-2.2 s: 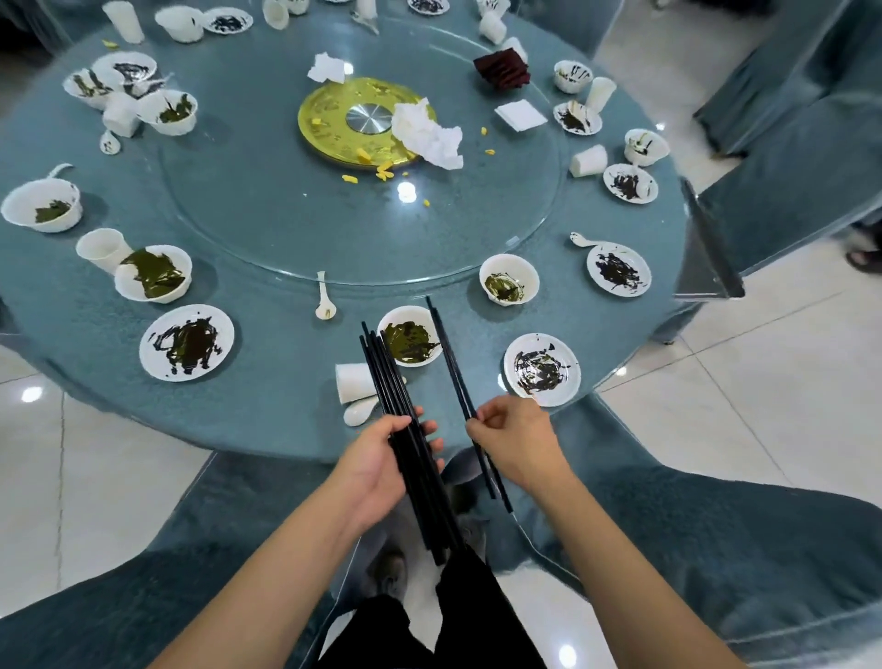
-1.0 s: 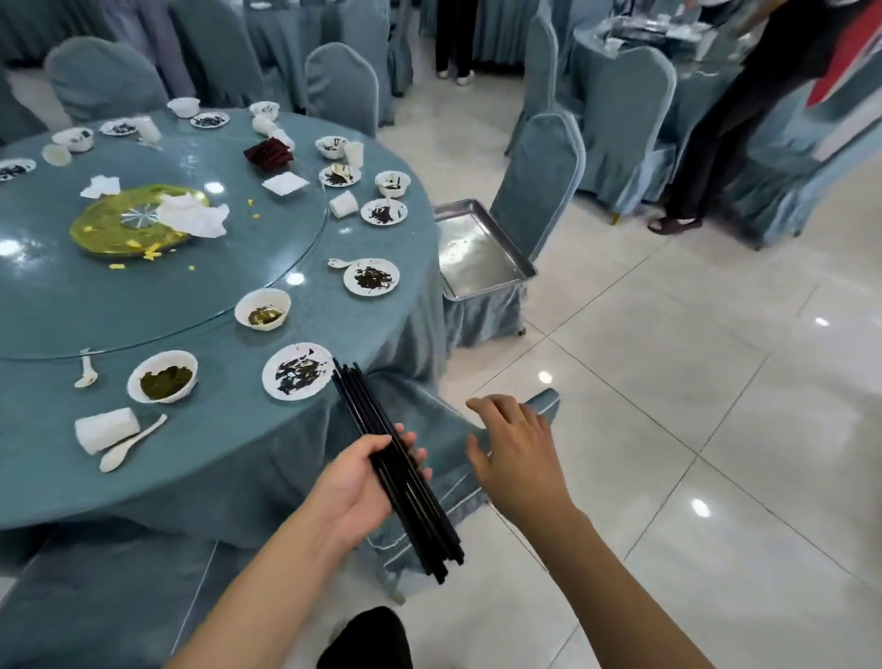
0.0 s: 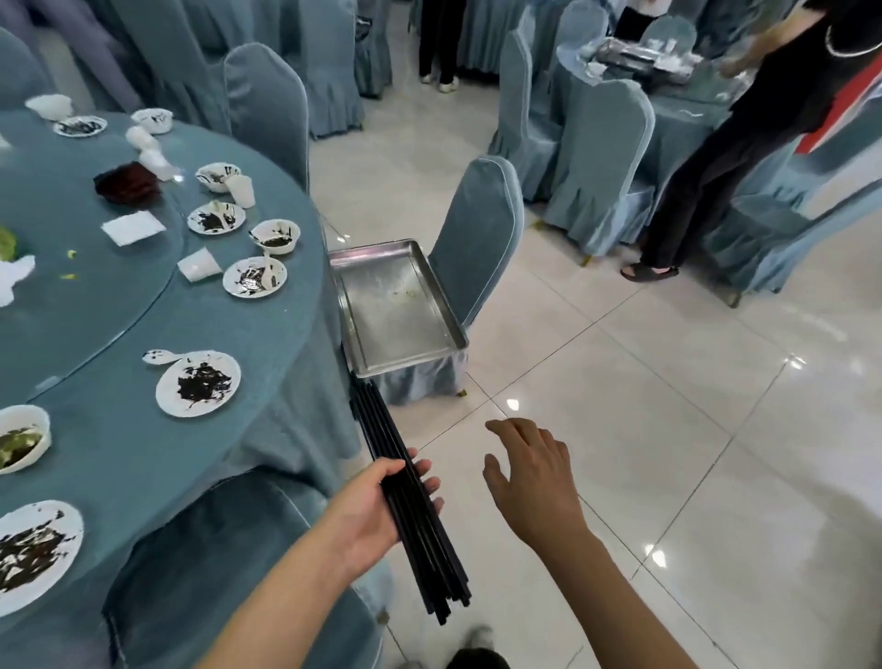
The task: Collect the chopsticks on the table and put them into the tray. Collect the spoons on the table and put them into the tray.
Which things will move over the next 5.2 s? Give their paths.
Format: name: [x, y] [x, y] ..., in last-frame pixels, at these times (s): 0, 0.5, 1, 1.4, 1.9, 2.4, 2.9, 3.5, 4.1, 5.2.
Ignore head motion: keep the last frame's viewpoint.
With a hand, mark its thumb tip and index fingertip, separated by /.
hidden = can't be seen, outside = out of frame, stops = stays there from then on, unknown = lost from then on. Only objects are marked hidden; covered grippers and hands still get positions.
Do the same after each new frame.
bundle of black chopsticks: [409, 497] [434, 411] [418, 364] [395, 342] [359, 350] [353, 355] [352, 328] [358, 344] stops
left hand: [410, 469]/[423, 457] [450, 358]/[452, 354] [427, 306]/[423, 305] [405, 299]/[400, 302] [367, 338]/[356, 335] [367, 344]/[356, 337] [366, 306]/[354, 303] [348, 257]/[333, 255] [285, 268]/[270, 267] [269, 278]/[265, 269]
right hand: [494, 461]/[492, 430] [495, 339]/[487, 324] [449, 276]/[440, 267] [418, 267]/[408, 261] [393, 295]/[386, 292] [388, 304]/[379, 302] [376, 280]/[363, 275] [356, 241]/[341, 236] [317, 231]/[304, 226] [275, 252]/[272, 260]

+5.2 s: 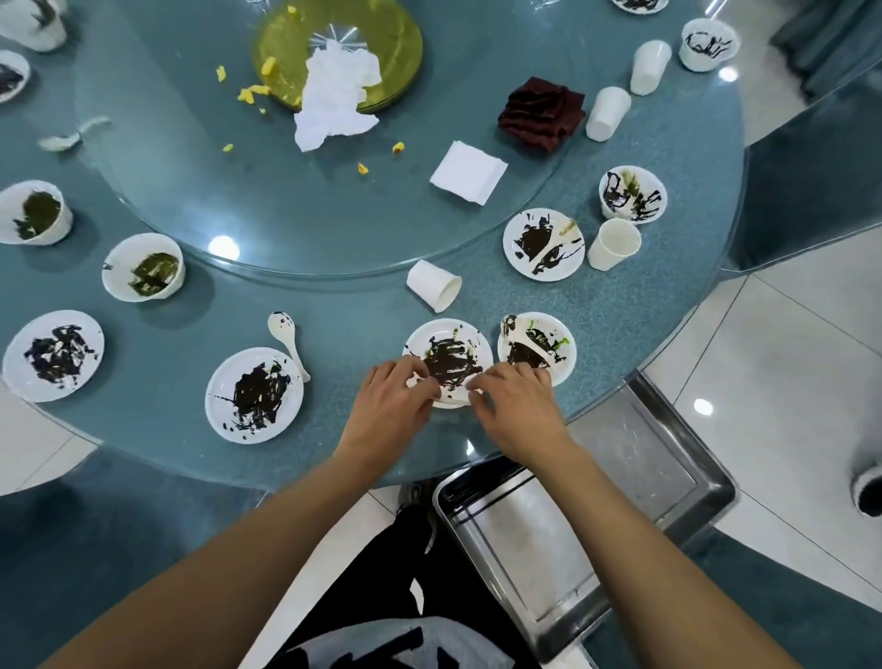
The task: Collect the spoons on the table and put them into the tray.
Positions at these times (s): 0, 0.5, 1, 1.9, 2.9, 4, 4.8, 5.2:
white ceramic spoon: [452, 392] [441, 375] [427, 401] [274, 431] hidden hidden hidden hidden
white ceramic spoon: [525, 339] [525, 339] [518, 334] [386, 347] [173, 434] outside hidden hidden
white ceramic spoon: [287, 341] [287, 341] [287, 341] [287, 341] [284, 340] outside outside outside
left hand: [424, 404]/[430, 395] [424, 368]/[431, 355] [403, 373]/[431, 376] [217, 414]/[264, 409] [83, 420]/[144, 409] outside outside outside
right hand: [472, 390]/[469, 384] [459, 390]/[464, 406] [535, 344]/[537, 339] [388, 368]/[388, 377] [276, 341]/[282, 345] outside outside outside

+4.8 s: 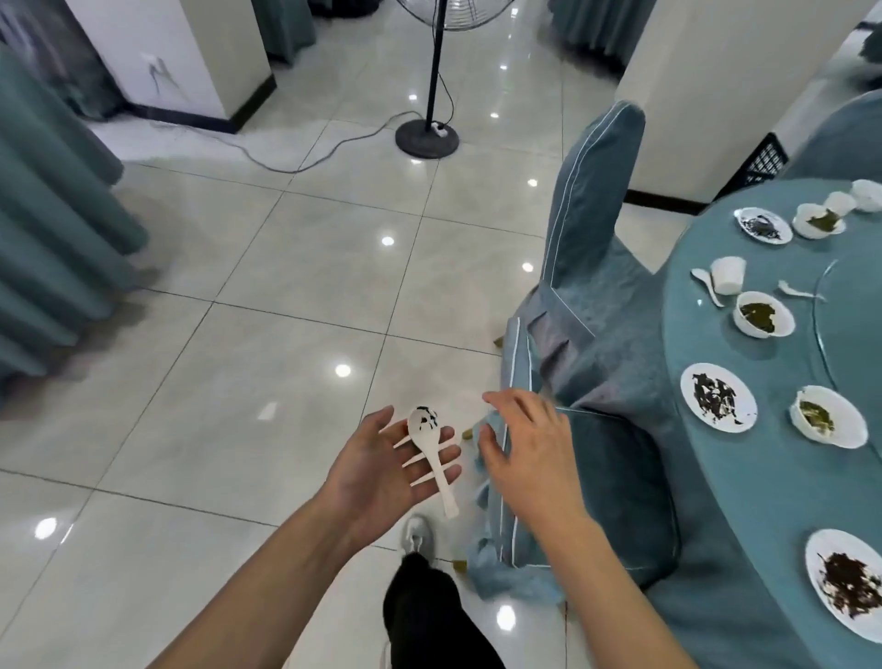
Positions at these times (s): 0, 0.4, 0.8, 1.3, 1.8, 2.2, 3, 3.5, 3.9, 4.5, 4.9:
white ceramic spoon: [430, 452] [460, 319] [512, 261] [555, 191] [610, 195] [652, 201] [707, 214] hidden hidden hidden hidden
white ceramic spoon: [707, 284] [707, 284] [707, 284] [707, 284] [707, 284] [703, 278] [737, 214] [728, 213] [721, 215] [711, 193] hidden
white ceramic spoon: [798, 291] [798, 291] [798, 291] [798, 291] [798, 291] [798, 291] [798, 291] [798, 291] [812, 292] [775, 218] [682, 155]
left hand: [396, 411]/[431, 424] [446, 271]/[470, 297] [509, 211]/[525, 242] [563, 146]/[570, 179] [625, 154]/[629, 184] [670, 164]/[674, 190] [726, 179]/[726, 203] [742, 185]/[740, 211] [737, 188]/[735, 213] [724, 161]/[725, 188] [684, 128]/[694, 144]
right hand: [488, 428]/[489, 401] [512, 330]/[520, 308] [564, 278]/[572, 265] [607, 236]/[620, 231] [682, 262]/[695, 266] [698, 280]/[708, 285] [737, 212]/[738, 211] [786, 227]/[781, 232] [799, 286]/[801, 284] [781, 210]/[779, 212] [693, 139]/[700, 138]

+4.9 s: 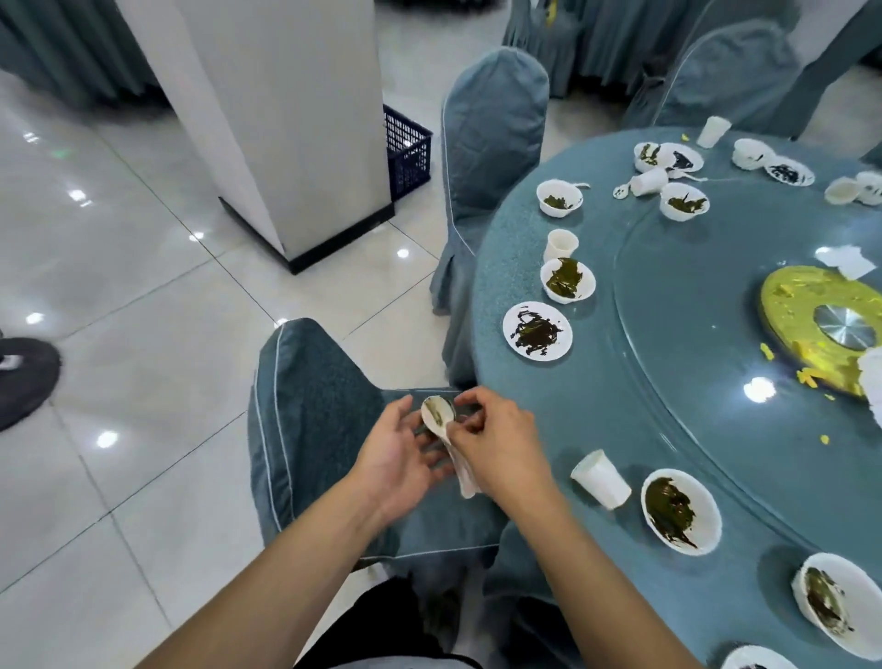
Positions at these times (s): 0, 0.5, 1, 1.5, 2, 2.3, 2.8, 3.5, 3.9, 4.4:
white ceramic spoon: [446, 432] [277, 426] [128, 369] [220, 252] [303, 176] [343, 132] [436, 119] [520, 133] [544, 136] [571, 140]
white ceramic spoon: [579, 185] [579, 185] [579, 185] [579, 185] [579, 185] [579, 185] [579, 185] [579, 185] [566, 190] [598, 134]
left hand: [415, 401]/[450, 411] [222, 390]/[276, 401] [64, 326]/[127, 345] [185, 206]/[225, 232] [285, 128]/[310, 156] [333, 85]/[352, 114] [434, 78]/[446, 106] [527, 100]/[534, 122] [553, 106]/[559, 126] [580, 109]/[583, 131]
right hand: [450, 426]/[453, 407] [307, 390]/[307, 378] [193, 356]/[203, 330] [275, 255]/[290, 239] [349, 188]/[363, 179] [379, 153]/[393, 148] [485, 147]/[496, 144] [581, 166]/[582, 164] [579, 178]/[581, 181] [595, 132]/[596, 132]

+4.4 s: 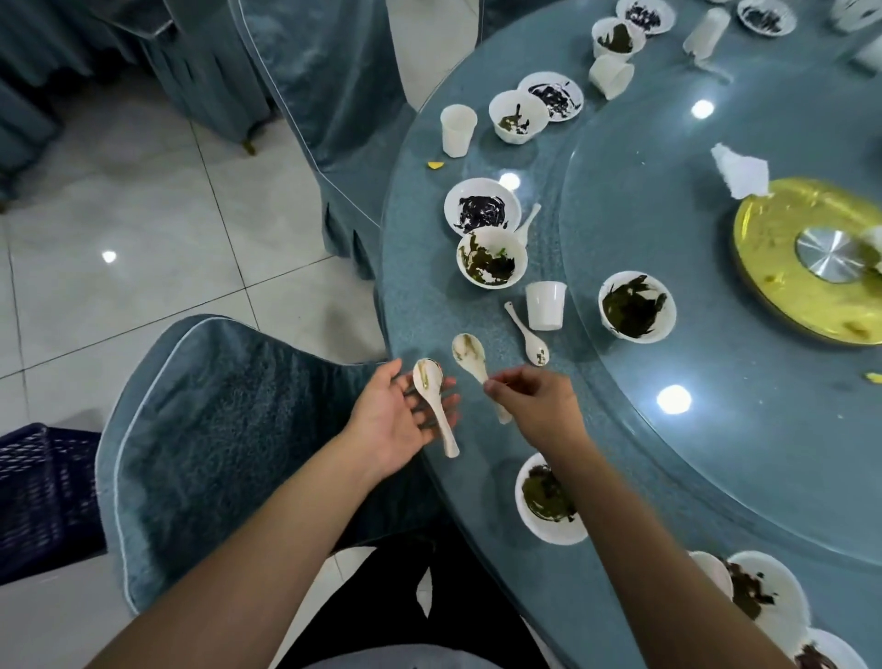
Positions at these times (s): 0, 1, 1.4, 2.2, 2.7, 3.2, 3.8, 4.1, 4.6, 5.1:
white ceramic spoon: [477, 368] [429, 400] [423, 408] [277, 452] hidden hidden hidden hidden hidden hidden
white ceramic spoon: [529, 338] [499, 368] [498, 358] [283, 409] outside outside [1, 239] [131, 154] [262, 76] [374, 84]
left hand: [398, 364]/[437, 375] [396, 365]/[432, 373] [387, 373]/[423, 380] [203, 434]/[266, 418] outside outside outside [60, 81]/[128, 122] outside/[270, 49] [374, 14]/[391, 63]
right hand: [487, 384]/[490, 385] [510, 361]/[510, 360] [503, 372]/[508, 372] [297, 422]/[295, 421] outside outside [76, 236]/[87, 200] [191, 166]/[204, 139] [315, 124]/[336, 113] [473, 178]/[486, 186]

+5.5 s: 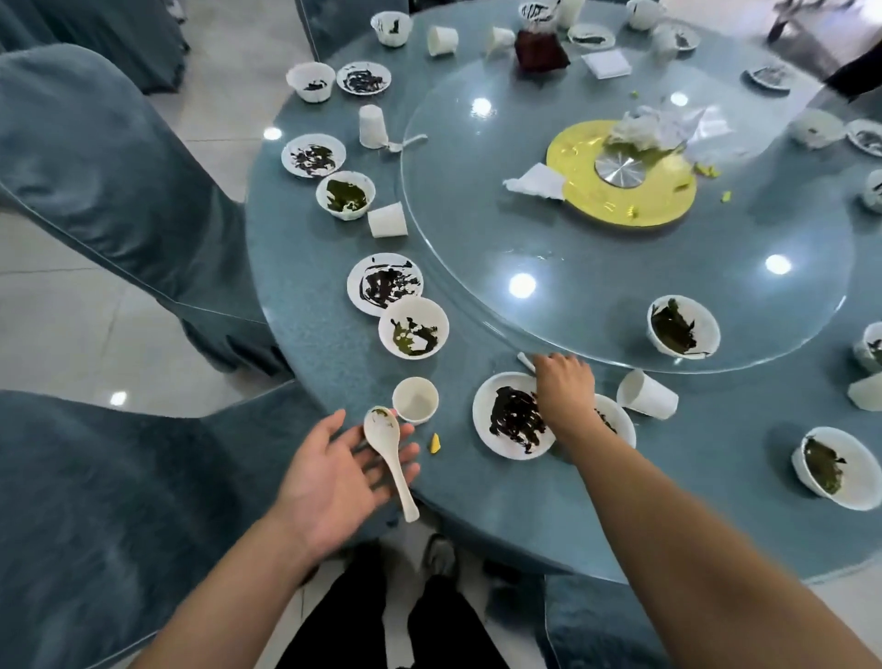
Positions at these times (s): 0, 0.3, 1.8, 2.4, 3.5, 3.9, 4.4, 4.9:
white ceramic spoon: [529, 364] [530, 368] [10, 622] outside outside outside [107, 116] [178, 109]
left hand: [347, 415]/[394, 422] [351, 403]/[396, 411] outside outside outside outside [75, 56]/[112, 93] [165, 55]/[190, 89]
right hand: [555, 378]/[539, 366] [547, 378]/[541, 376] outside/[11, 654] outside outside [5, 171]/[31, 154] [177, 139]/[198, 129] [323, 145]/[348, 140]

